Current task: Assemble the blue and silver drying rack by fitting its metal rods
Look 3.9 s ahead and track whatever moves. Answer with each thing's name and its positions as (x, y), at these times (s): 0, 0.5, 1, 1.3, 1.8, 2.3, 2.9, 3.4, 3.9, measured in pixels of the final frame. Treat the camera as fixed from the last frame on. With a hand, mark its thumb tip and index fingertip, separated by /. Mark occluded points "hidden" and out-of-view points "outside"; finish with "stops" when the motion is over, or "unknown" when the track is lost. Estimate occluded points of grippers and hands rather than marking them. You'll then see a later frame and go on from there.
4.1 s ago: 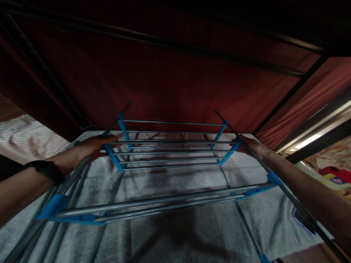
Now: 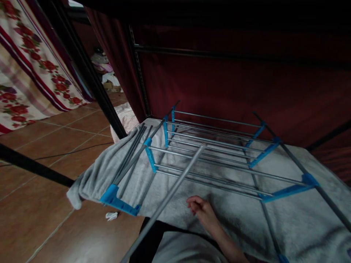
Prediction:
silver metal rod: hidden (207, 215) (209, 208) (207, 201) (208, 196) (207, 193) (204, 186) (202, 178) (204, 176)
right hand: (190, 203)/(187, 204) (216, 215)/(213, 210) (226, 204)/(222, 204) (230, 196)/(226, 196) (232, 193)/(228, 192) (232, 190)/(228, 190) (220, 192)/(214, 188) (215, 184)/(210, 177) (214, 181)/(211, 174)

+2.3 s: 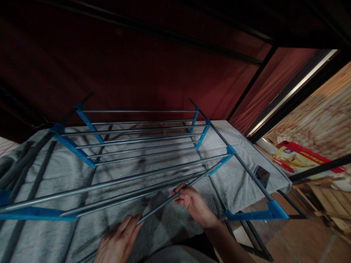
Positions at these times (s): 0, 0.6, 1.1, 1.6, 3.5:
silver metal rod: (159, 207) (159, 201) (159, 191) (163, 183) (156, 183)
left hand: (137, 231)/(141, 221) (137, 218)/(141, 209) (86, 236)/(89, 232) unknown
right hand: (182, 191)/(179, 192) (169, 204)/(163, 201) (164, 195)/(158, 189) (163, 191)/(158, 184) (45, 227)/(45, 215)

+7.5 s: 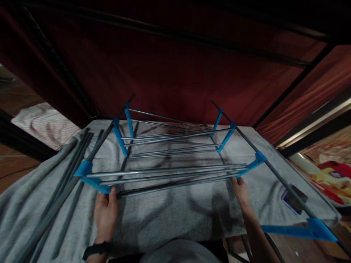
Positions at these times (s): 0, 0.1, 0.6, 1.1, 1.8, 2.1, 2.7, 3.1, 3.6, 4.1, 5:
silver metal rod: (173, 178) (173, 178) (173, 178) (173, 178) (172, 183) (173, 183) (173, 183) (173, 183) (173, 183) (173, 186) (178, 184)
left hand: (114, 191)/(114, 193) (112, 190)/(113, 192) (109, 190)/(110, 188) (110, 199)/(110, 188) (112, 197)/(109, 190) (112, 195)/(110, 187) (112, 195)/(109, 186) (112, 195)/(109, 187) (113, 195)/(110, 187) (117, 201)/(113, 190) (118, 200)/(119, 198)
right hand: (233, 178)/(231, 179) (232, 178)/(230, 180) (231, 182)/(230, 186) unknown

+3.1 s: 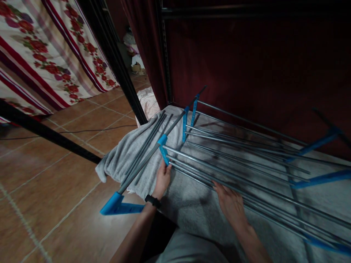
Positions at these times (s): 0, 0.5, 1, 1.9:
left hand: (171, 165)/(170, 158) (171, 165)/(170, 158) (172, 171)/(171, 162) (172, 170)/(173, 169)
right hand: (218, 190)/(213, 184) (217, 190)/(212, 184) (209, 196)/(204, 186) (210, 191)/(205, 185)

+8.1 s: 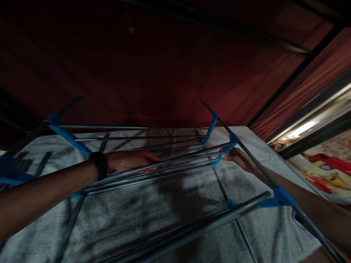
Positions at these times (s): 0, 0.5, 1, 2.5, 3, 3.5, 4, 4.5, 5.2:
right hand: (221, 155)/(221, 155) (220, 155)/(220, 154) (220, 158)/(221, 156) (214, 123)/(211, 114) (210, 123)/(213, 120) (211, 124)/(212, 119) (213, 126)/(210, 121) stops

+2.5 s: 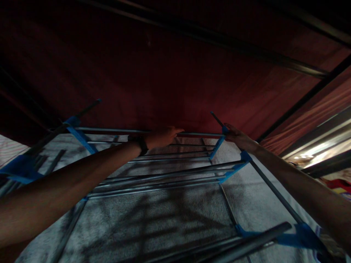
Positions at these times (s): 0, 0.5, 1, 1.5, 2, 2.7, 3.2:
left hand: (177, 136)/(184, 132) (180, 134)/(184, 132) (190, 136)/(192, 133) (223, 137)/(220, 140) stops
right hand: (224, 136)/(221, 127) (220, 135)/(223, 132) (221, 137)/(222, 131) (223, 139)/(221, 134) stops

